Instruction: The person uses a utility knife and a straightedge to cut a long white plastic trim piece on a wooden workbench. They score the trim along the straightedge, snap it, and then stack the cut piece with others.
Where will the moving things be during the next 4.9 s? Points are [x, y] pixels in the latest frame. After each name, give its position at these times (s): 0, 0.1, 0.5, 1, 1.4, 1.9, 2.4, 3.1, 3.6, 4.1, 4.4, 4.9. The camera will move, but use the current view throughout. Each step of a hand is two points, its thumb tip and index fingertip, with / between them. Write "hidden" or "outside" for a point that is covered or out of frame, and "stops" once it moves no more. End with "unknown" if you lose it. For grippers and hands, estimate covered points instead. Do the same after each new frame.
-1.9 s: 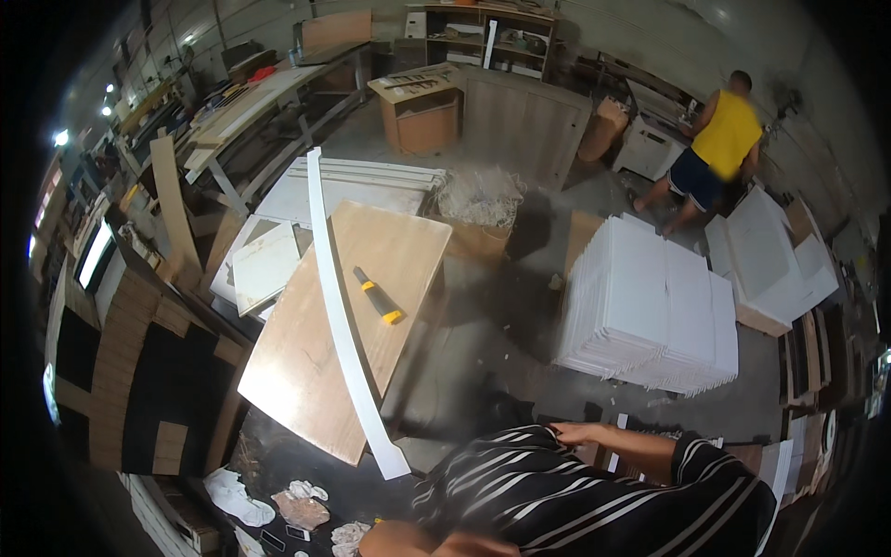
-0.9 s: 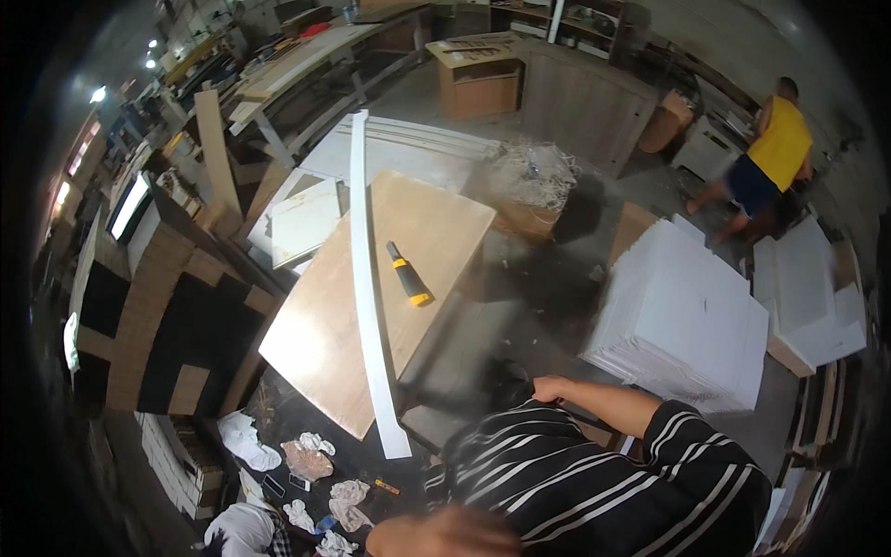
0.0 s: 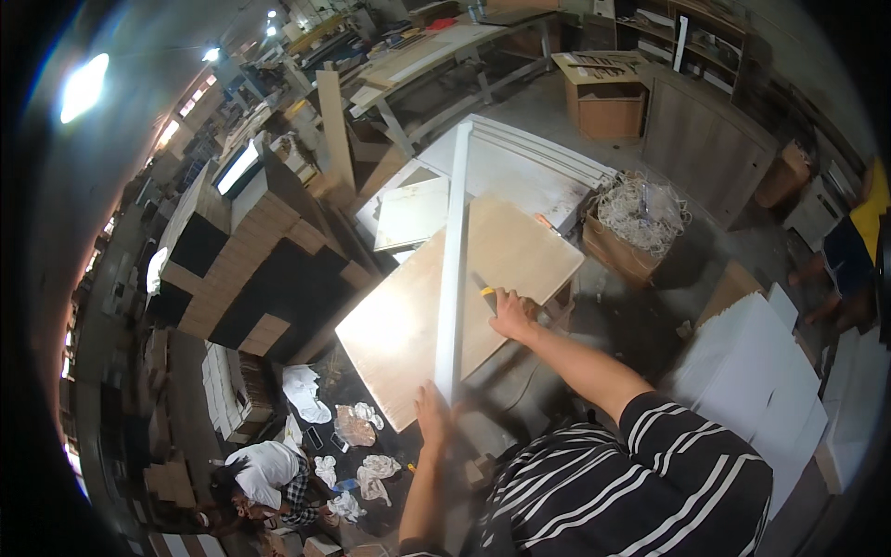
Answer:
long white trim strip: [452, 265] [458, 262] [495, 250] [510, 258] [513, 255] [514, 259] [514, 260] stops
yellow and black utility knife: [494, 302] [515, 297] [578, 366] [534, 383] [505, 377] [511, 385] [514, 374] [513, 363] [520, 366] [518, 348] [521, 346] [527, 338]
left hand: [458, 404]/[430, 382] [464, 397]/[436, 375] [505, 338]/[477, 320] [510, 309]/[505, 285] [508, 309]/[504, 284] [508, 310]/[506, 285] [508, 311]/[507, 286] [517, 358]/[508, 311] [519, 369]/[502, 309] [519, 369]/[502, 309] [520, 363]/[497, 313] [519, 367]/[500, 330]
right hand: [492, 319]/[502, 291] [509, 318]/[522, 292] [588, 381]/[586, 371] [543, 396]/[560, 385] [521, 402]/[530, 381] [528, 408]/[540, 392] [533, 398]/[541, 381] [534, 383]/[541, 365] [542, 389]/[547, 372] [545, 370]/[544, 352] [548, 364]/[545, 348] [551, 357]/[547, 342]

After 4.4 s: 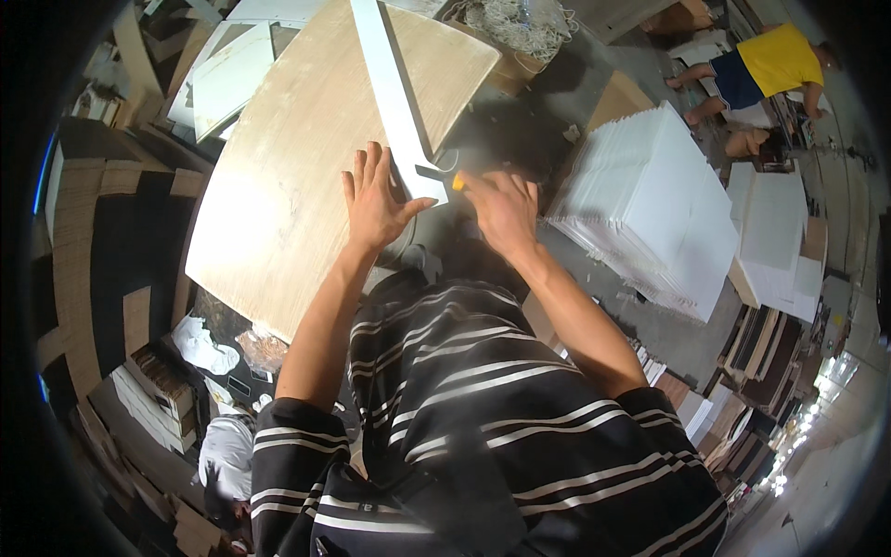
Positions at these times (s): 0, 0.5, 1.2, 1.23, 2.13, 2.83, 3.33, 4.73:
long white trim strip: [384, 77] [385, 81] [379, 76] [379, 75] [389, 81] [372, 47] [369, 51] [364, 84]
yellow and black utility knife: [465, 184] [468, 177] [455, 170] [457, 171] [432, 120] [398, 55] [412, 89] [393, 93]
left hand: [432, 204]/[381, 147] [431, 208]/[391, 168] [422, 205]/[395, 180] [421, 205]/[399, 182] [431, 224]/[434, 191] [430, 178]/[419, 146] [411, 153]/[389, 117] [379, 215]/[371, 196]
right hand: [473, 196]/[464, 176] [475, 186]/[464, 168] [463, 178]/[450, 160] [465, 179]/[452, 161] [441, 128]/[432, 111] [401, 64]/[398, 50] [413, 97]/[410, 79] [396, 102]/[396, 84]

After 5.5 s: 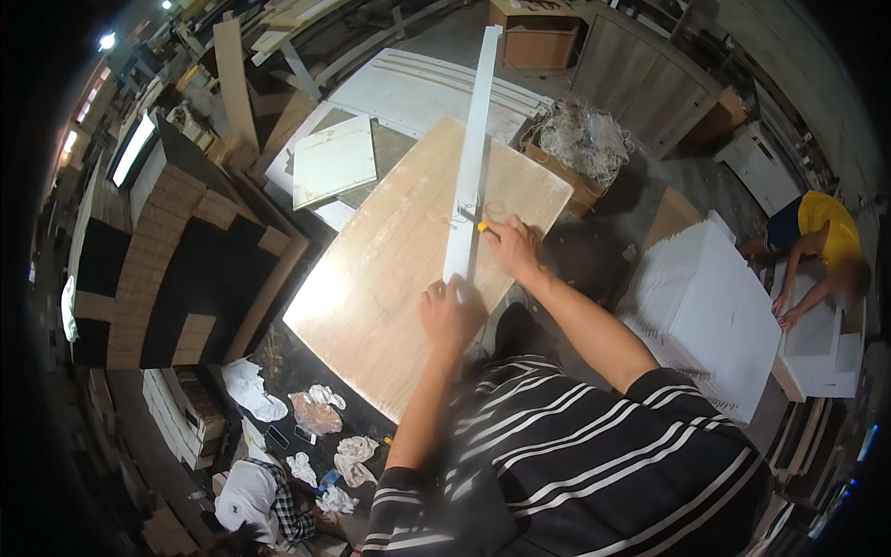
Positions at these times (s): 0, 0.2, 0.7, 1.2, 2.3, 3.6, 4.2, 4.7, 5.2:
long white trim strip: [466, 202] [467, 201] [466, 202] [465, 204] [463, 213] [450, 265] [435, 297] [446, 311] [497, 279]
yellow and black utility knife: [486, 228] [485, 229] [484, 228] [484, 223] [485, 220] [505, 178] [518, 169] [542, 196] [557, 198]
left hand: [465, 291]/[459, 279] [465, 291]/[459, 279] [466, 292]/[459, 279] [465, 293]/[459, 279] [463, 288]/[457, 268] [405, 429]/[399, 411] [369, 504]/[353, 487] [320, 472]/[307, 448] [520, 228]/[520, 201]
right hand: [487, 237]/[487, 222] [487, 238]/[486, 222] [487, 237]/[485, 221] [486, 232]/[485, 216] [486, 229]/[485, 214] [505, 185]/[506, 171] [517, 177]/[520, 163] [541, 203]/[546, 190] [557, 205]/[561, 193]

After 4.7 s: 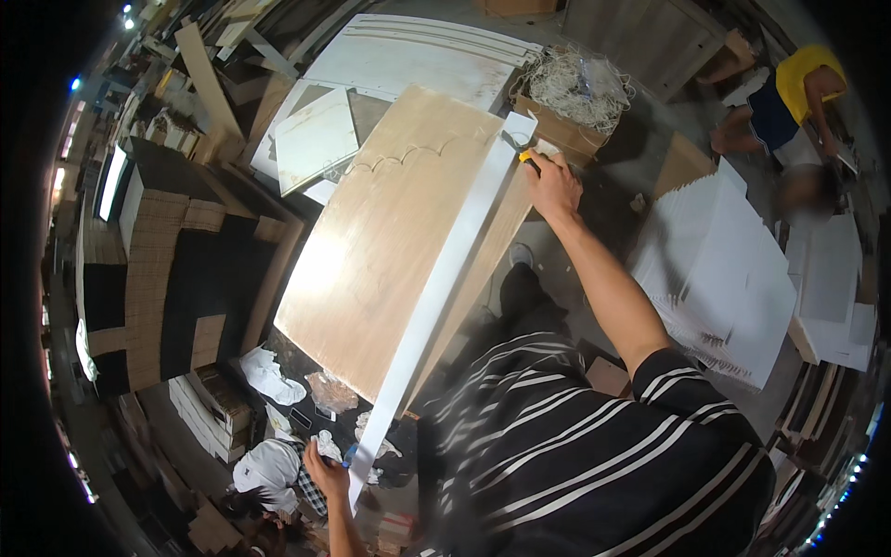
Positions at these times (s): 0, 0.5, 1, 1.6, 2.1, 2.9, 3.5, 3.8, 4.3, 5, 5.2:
long white trim strip: [440, 285] [482, 258] [472, 270] [460, 268] [465, 262] [469, 263] [532, 165] [545, 151] [489, 222] [484, 241] [481, 244]
yellow and black utility knife: [528, 159] [546, 160] [537, 167] [538, 167] [550, 161] [554, 157] [630, 198] [614, 208] [597, 152] [610, 151] [607, 152]
left hand: [332, 459]/[318, 439] [505, 197]/[502, 168] [521, 174]/[514, 146] [522, 179]/[520, 148] [525, 180]/[523, 149] [523, 182]/[527, 154] [518, 211]/[533, 177] [528, 194]/[553, 164] [537, 188]/[550, 165] [548, 187]/[533, 153] [545, 189]/[530, 152]
right hand: [527, 168]/[532, 151] [546, 169]/[550, 154] [536, 179]/[541, 160] [537, 178]/[542, 162] [549, 173]/[552, 156] [557, 168]/[559, 151] [627, 198]/[631, 196] [609, 206]/[611, 196] [602, 156]/[591, 142] [615, 156]/[607, 158] [610, 155]/[604, 156]

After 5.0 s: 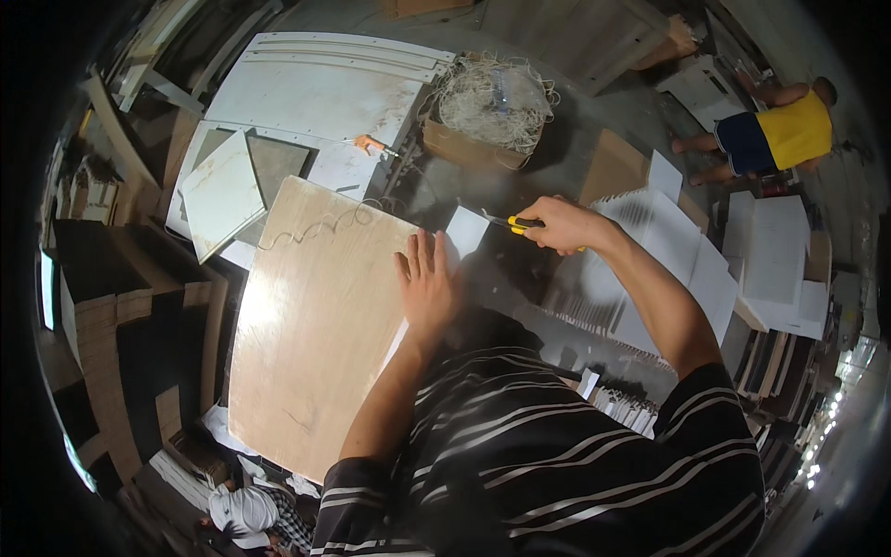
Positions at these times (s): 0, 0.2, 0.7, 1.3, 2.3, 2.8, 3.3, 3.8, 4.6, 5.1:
long white trim strip: [395, 343] [392, 349] [385, 343] [377, 351] [380, 349] [379, 347] [381, 378] [382, 368] [378, 391] [376, 390]
yellow and black utility knife: [525, 224] [521, 227] [492, 224] [495, 225] [498, 240] [480, 221] [490, 217] [512, 248] hidden hidden
left hand: [456, 267]/[437, 233] [454, 270]/[433, 233] [442, 267]/[421, 233] [434, 267]/[419, 230] [437, 265]/[417, 229] [443, 258]/[420, 224] [411, 323]/[387, 296] [415, 321]/[394, 285] [421, 321]/[402, 287] [421, 322]/[402, 286]
right hand: [531, 234]/[522, 231] [525, 233]/[518, 229] [503, 232]/[495, 230] [512, 239]/[512, 240] [491, 246]/[491, 238] [468, 199]/[468, 208] [465, 209]/[478, 211] [501, 216]/[502, 206] [496, 196]/[484, 175] [491, 207]/[474, 191]

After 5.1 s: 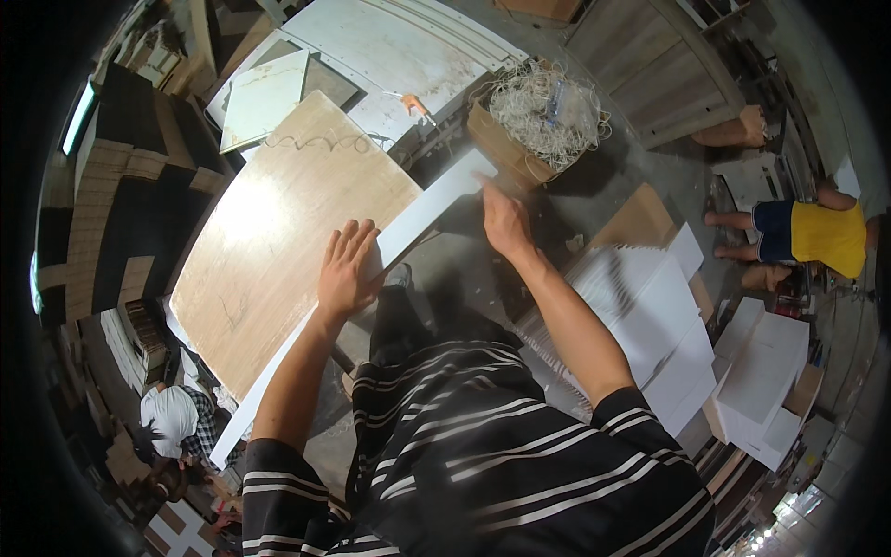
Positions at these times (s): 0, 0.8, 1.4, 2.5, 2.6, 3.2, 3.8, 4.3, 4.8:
right hand: [490, 189]/[479, 167] [486, 195]/[475, 171] [499, 178]/[496, 155] [480, 205]/[477, 179] [480, 205]/[478, 179] [455, 215]/[461, 184] [464, 210]/[462, 179] [457, 212]/[453, 183] [460, 220]/[460, 193]

